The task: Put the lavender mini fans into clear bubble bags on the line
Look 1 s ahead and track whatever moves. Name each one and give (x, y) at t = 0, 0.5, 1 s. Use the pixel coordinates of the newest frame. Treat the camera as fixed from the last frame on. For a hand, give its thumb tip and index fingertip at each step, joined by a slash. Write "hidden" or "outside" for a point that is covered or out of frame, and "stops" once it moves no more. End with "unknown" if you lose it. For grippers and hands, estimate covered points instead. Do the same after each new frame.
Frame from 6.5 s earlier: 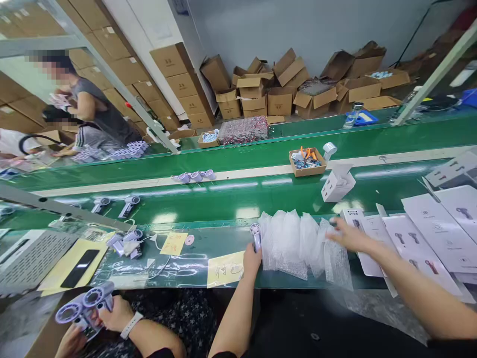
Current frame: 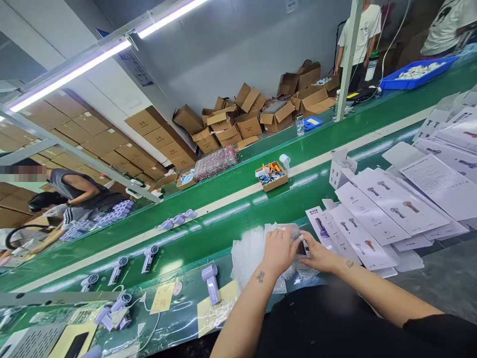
white printed fan box: (300, 242) (274, 193) (277, 194)
left hand: (302, 246)/(297, 234) (233, 262)/(238, 265) (120, 316)/(136, 311)
right hand: (302, 258)/(295, 236) (283, 199)/(277, 187) (285, 193)/(284, 190)

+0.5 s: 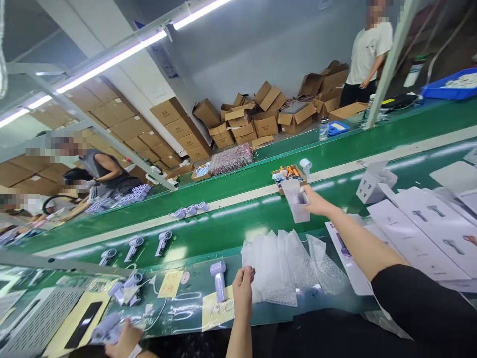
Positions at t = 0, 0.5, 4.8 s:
clear bubble bag: (326, 265) (326, 265) (318, 303)
left hand: (248, 267)/(252, 270) (135, 301)/(149, 298) (302, 312)/(304, 311)
right hand: (306, 208)/(300, 195) (307, 201)/(306, 198) (330, 319)/(344, 323)

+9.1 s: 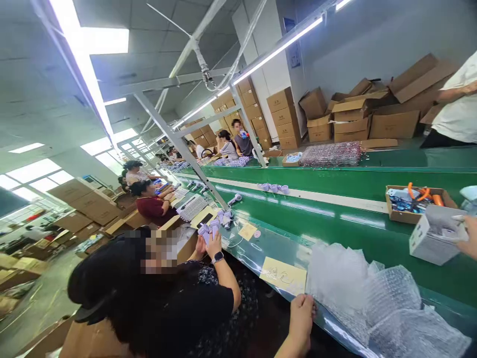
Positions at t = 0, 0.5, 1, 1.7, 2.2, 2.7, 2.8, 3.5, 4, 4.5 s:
white printed fan box: hidden hidden outside outside outside outside outside (424, 288) (436, 320) (411, 297)
pile of clear bubble bags: (365, 295) (350, 285) (349, 280) (356, 280) (356, 277) (352, 280) stops
left hand: (312, 291)/(314, 305) (328, 300)/(312, 272) (334, 289)/(326, 268) (363, 302)/(359, 284) (407, 331)/(405, 331) unknown

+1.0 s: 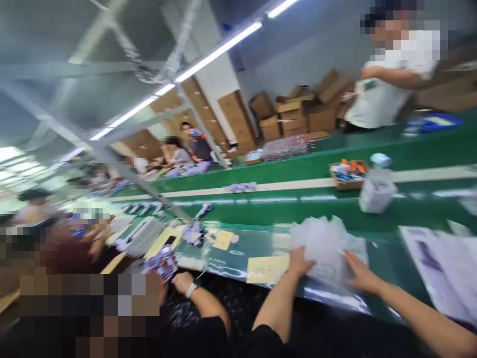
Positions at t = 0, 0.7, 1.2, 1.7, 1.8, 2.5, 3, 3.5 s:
white printed fan box: (431, 266) (431, 266) (431, 266) (431, 265) (430, 267) (373, 236) (386, 258) (370, 246)
left hand: (317, 265)/(307, 248) (340, 265)/(333, 252) (374, 275)/(372, 275) unknown

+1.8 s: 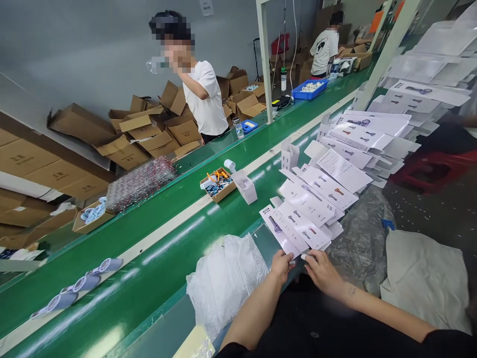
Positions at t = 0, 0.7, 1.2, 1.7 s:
white printed fan box: (279, 230) (246, 239) (257, 252) (241, 262)
left hand: (294, 252)/(290, 252) (237, 253)/(238, 256) (246, 268)/(244, 271) (223, 287)/(222, 294)
right hand: (309, 265)/(302, 257) (298, 262)/(294, 253) (307, 249)/(323, 245) (308, 256)/(314, 251)

